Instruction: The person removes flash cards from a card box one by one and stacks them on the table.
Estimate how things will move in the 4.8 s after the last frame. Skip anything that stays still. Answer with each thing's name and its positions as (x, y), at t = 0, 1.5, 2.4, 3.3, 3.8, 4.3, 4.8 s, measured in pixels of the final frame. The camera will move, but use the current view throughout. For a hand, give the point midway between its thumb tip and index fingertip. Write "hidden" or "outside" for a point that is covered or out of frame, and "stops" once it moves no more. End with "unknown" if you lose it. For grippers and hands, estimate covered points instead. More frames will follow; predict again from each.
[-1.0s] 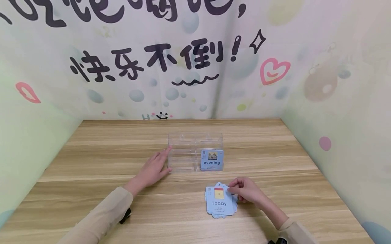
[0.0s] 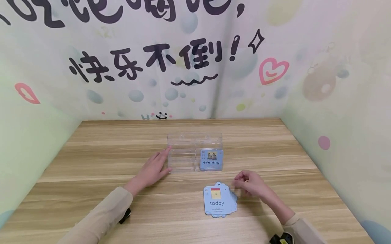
right hand: (233, 182) (228, 164) (224, 158) (221, 152) (219, 153) (220, 151) (222, 149)

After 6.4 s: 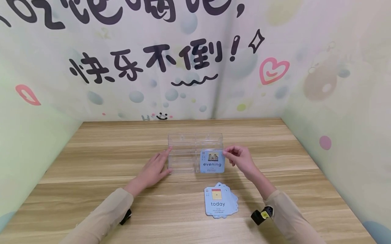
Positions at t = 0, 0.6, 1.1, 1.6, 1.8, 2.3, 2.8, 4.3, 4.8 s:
blue "evening" flash card: (213, 161) (215, 170) (218, 179) (219, 185) (219, 189) (219, 195) (219, 198) stops
right hand: (223, 153) (225, 161) (227, 168) (228, 174) (228, 178) (226, 184) (225, 186) (232, 183) (231, 175)

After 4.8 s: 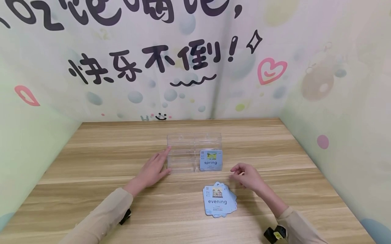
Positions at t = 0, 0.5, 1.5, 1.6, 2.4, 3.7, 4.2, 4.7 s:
right hand: (230, 174) (228, 169) (222, 161) (222, 160) (221, 153) (220, 153) stops

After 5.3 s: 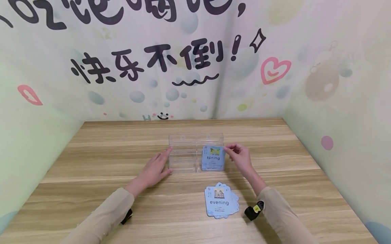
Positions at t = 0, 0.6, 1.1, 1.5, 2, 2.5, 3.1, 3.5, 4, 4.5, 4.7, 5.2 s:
blue "spring" flash card: (213, 155) (213, 153) (214, 159) (218, 168) (222, 178) (224, 189) (225, 196) (222, 200) stops
right hand: (224, 148) (225, 147) (226, 152) (230, 160) (235, 169) (236, 178) (234, 185) (231, 187) stops

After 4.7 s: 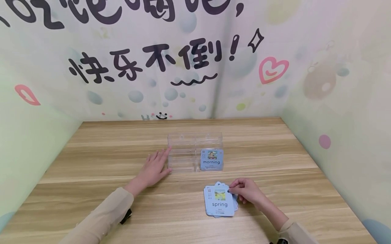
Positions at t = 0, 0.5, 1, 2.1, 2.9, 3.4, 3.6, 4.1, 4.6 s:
right hand: (229, 189) (230, 189) (233, 185) (223, 158) (223, 151) stops

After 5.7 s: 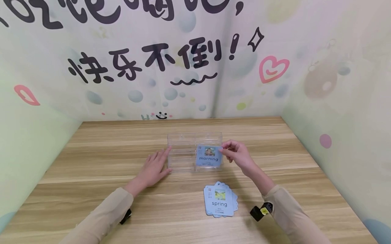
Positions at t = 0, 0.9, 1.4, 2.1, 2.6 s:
blue "morning" flash card: (209, 157) (211, 170) (217, 184) (219, 196) (219, 198)
right hand: (220, 149) (222, 162) (225, 173) (226, 185) (227, 187)

